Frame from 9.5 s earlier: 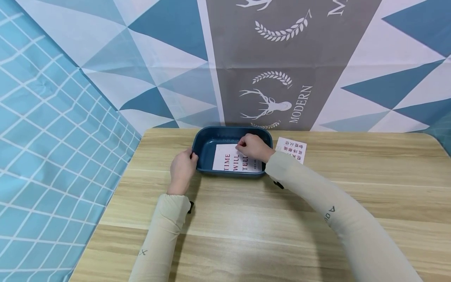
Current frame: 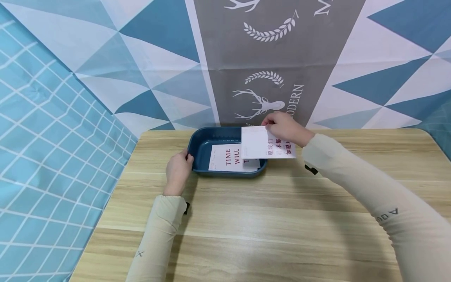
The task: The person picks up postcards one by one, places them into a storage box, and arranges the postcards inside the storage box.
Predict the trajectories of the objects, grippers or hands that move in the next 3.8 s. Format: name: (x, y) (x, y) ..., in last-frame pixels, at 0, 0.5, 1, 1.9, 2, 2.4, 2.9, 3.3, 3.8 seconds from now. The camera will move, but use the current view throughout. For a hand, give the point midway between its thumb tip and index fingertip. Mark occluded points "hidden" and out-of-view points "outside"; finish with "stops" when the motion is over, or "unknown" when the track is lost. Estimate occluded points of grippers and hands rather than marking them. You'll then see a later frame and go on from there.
white postcard with large red Chinese characters: (268, 143) (258, 143) (249, 146) (239, 149) (238, 150) (238, 155) (237, 157) stops
right hand: (262, 125) (252, 126) (243, 129) (232, 134) (232, 135) (231, 140) (231, 142) stops

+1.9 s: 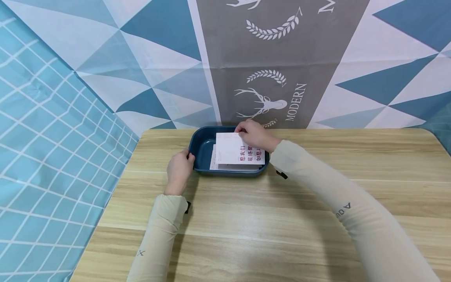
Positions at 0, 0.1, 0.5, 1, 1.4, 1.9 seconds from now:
white postcard with large red Chinese characters: (240, 148) (240, 150) (239, 155) (238, 156) stops
right hand: (234, 133) (233, 134) (233, 139) (232, 141) stops

